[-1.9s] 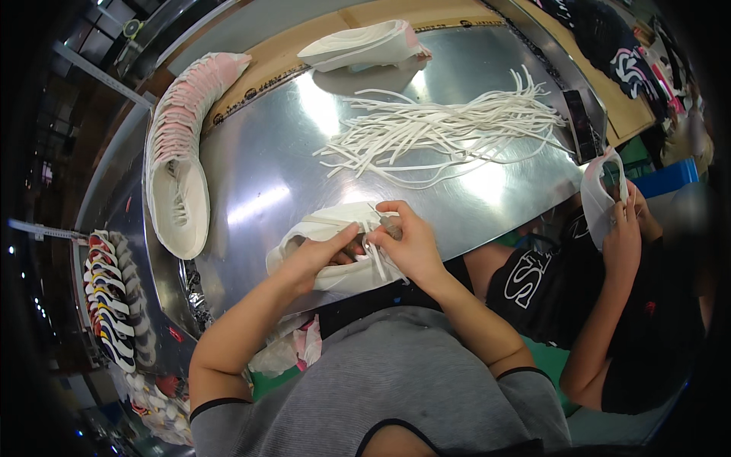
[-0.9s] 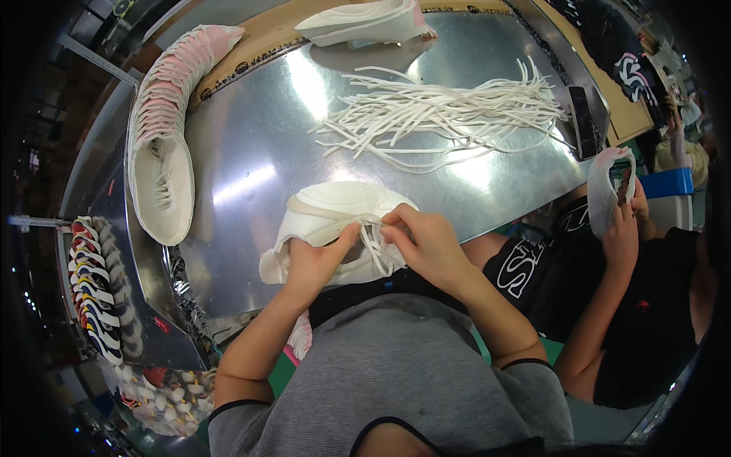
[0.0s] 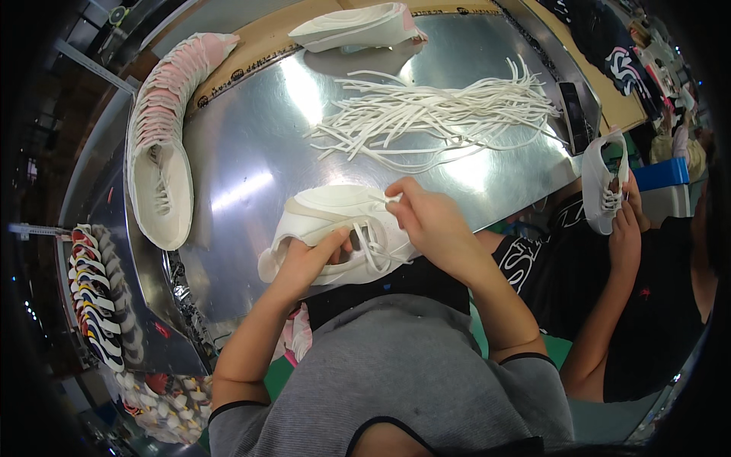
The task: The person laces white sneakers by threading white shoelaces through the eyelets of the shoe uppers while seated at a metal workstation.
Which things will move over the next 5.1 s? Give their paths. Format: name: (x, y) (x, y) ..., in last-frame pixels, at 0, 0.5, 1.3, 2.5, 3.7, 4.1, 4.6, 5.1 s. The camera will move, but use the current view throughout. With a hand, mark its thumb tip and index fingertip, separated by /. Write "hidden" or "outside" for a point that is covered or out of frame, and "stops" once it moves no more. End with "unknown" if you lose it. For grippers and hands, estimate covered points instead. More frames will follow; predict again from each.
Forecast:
white sneaker upper with pink heel: (340, 234) (332, 236) (339, 236) (340, 242) (324, 252) (328, 249) stops
white shoelace: (370, 240) (353, 230) (362, 244) (365, 249) (340, 252) (348, 254) (349, 245) (343, 243)
small metal lacing hook tool: (388, 201) (385, 225) (380, 264) (419, 245) (359, 238) (364, 247) (392, 238) (392, 236)
left hand: (346, 237)/(347, 226) (319, 264)/(325, 248) (345, 258)/(334, 253) (352, 280)/(346, 272) (336, 250)/(318, 238) (339, 252)/(323, 239) (334, 255)/(319, 233) (314, 266)/(301, 238)
right hand: (384, 213)/(386, 199) (364, 197)/(370, 184) (381, 273)/(380, 258) (407, 254)/(411, 243) (343, 248)/(343, 228) (357, 252)/(363, 244) (382, 252)/(388, 234) (381, 244)/(384, 232)

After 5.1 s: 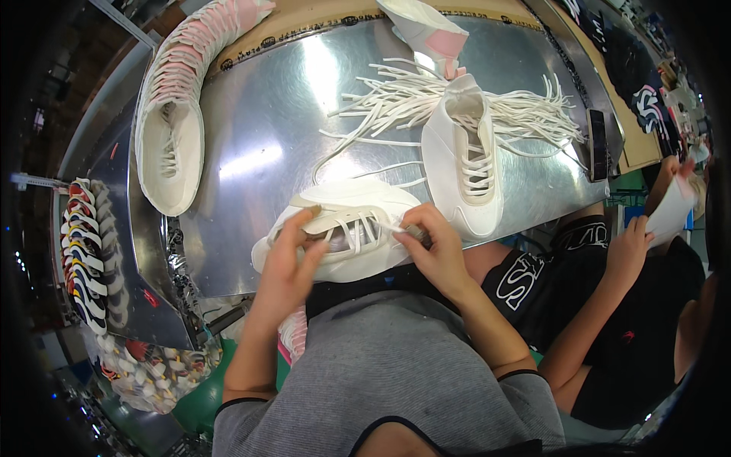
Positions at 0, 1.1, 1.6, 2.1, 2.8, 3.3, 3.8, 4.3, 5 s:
white sneaker upper with pink heel: (343, 232) (348, 214) (346, 213) (352, 212) (348, 222) (340, 226) (349, 237) (343, 239) (340, 234)
white shoelace: (360, 232) (377, 223) (370, 219) (376, 214) (370, 241) (362, 255) (372, 247) (361, 249) (365, 242)
small metal lacing hook tool: (411, 232) (406, 230) (401, 201) (395, 249) (372, 241) (357, 235) (368, 227) (383, 217) (391, 233)
left hand: (329, 251)/(319, 220) (355, 245)/(357, 224) (370, 244)/(354, 232) (369, 239)/(354, 233) (357, 254)/(352, 251) (351, 262)/(350, 260) (365, 270)/(364, 258) (343, 229)/(331, 200) (351, 236)/(338, 207)
right hand: (398, 238)/(404, 227) (385, 240)/(385, 233) (383, 203)/(389, 194) (392, 252)/(398, 248) (408, 263)/(413, 249) (362, 247)/(359, 235) (459, 175)/(459, 160) (374, 240)/(370, 229) (382, 238)/(387, 227)

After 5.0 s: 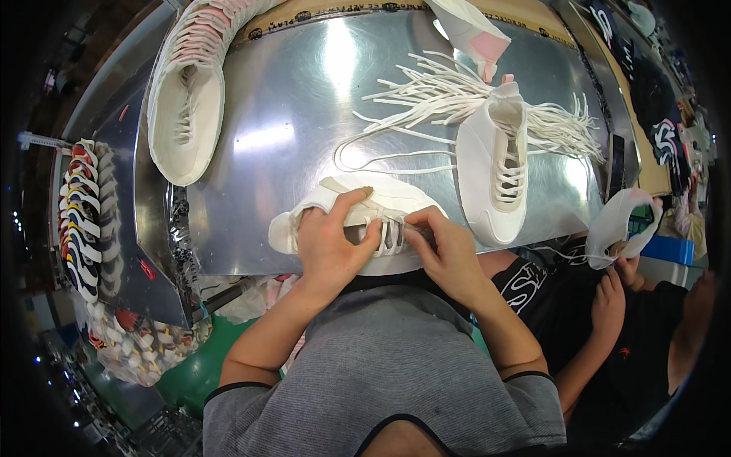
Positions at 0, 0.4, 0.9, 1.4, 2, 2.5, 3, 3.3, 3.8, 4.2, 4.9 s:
white sneaker upper with pink heel: (363, 223) (365, 220) (368, 223) (374, 220) (373, 211) (364, 213) (362, 210) (364, 203) (371, 227) stops
white shoelace: (388, 234) (387, 242) (390, 232) (388, 233) (394, 216) (383, 213) (384, 210) (383, 206) (391, 227) (387, 228) (397, 224)
small metal lacing hook tool: (416, 228) (415, 223) (415, 215) (399, 233) (441, 255) (404, 223) (401, 249) (408, 227) (420, 192) (419, 188) (427, 182)
left hand: (374, 226)/(364, 195) (376, 232)/(376, 201) (367, 223)/(357, 188) (377, 230)/(372, 195) (358, 246)/(347, 206) (371, 249)/(360, 228) (370, 240)/(361, 226) (374, 254)/(372, 235) (354, 254)/(370, 251) (334, 254)/(341, 252) (332, 285)/(321, 257)
right hand: (407, 232)/(413, 221) (385, 227)/(392, 214) (403, 216)/(410, 206) (391, 232)/(387, 223) (414, 259)/(410, 250) (379, 226)/(380, 225) (395, 251)/(402, 248) (379, 239)/(387, 238) (410, 198)/(414, 188) (414, 192)/(418, 186) (428, 188)/(424, 182)

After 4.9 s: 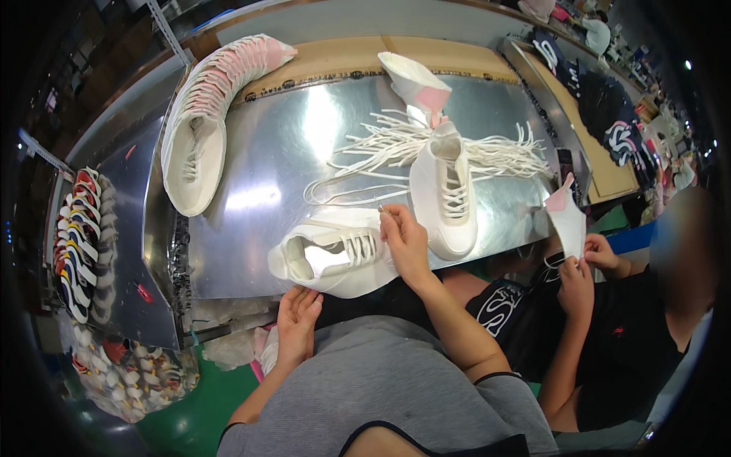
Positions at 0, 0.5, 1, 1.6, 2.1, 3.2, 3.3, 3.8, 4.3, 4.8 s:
white sneaker upper with pink heel: (340, 251) (187, 231) (202, 170) hidden hidden hidden hidden hidden hidden hidden
white sneaker upper with pink heel: (444, 192) (438, 194) (390, 183) (198, 180) (191, 170) stops
white sneaker upper with pink heel: (416, 86) (416, 86) (416, 86) (409, 84) (394, 79) (316, 255) (311, 254) stops
white shoelace: (360, 247) (186, 239) (197, 170) hidden hidden hidden hidden hidden hidden hidden
small metal lacing hook tool: (384, 214) (457, 184) (450, 141) (441, 100) (428, 88) (387, 148) (383, 153) (393, 158) (393, 148) (415, 191)
left hand: (310, 305)/(300, 284) (239, 206)/(223, 180) (256, 172)/(257, 157) (176, 172)/(173, 142) (247, 175)/(229, 135) (277, 271)/(294, 227) (279, 262)/(291, 220) (327, 181)/(329, 170) (348, 161)/(347, 151) (307, 124)/(306, 123)
right hand: (385, 218)/(382, 214) (444, 186)/(453, 175) (415, 189)/(410, 183) (433, 98)/(438, 88) (406, 90)/(410, 88) (384, 166)/(380, 161) (384, 153)/(381, 149) (384, 161)/(393, 162) (374, 155)/(378, 155) (403, 209)/(403, 208)

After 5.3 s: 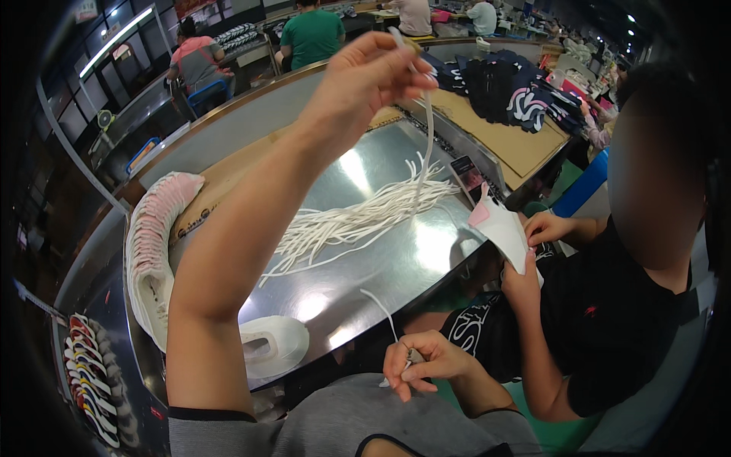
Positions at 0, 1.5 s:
small metal lacing hook tool: (411, 358) (290, 315)
white shoelace: (388, 320) (281, 340)
left hand: (406, 56)/(415, 59) (260, 334)/(270, 338)
right hand: (407, 376)/(399, 375) (277, 320)/(279, 309)

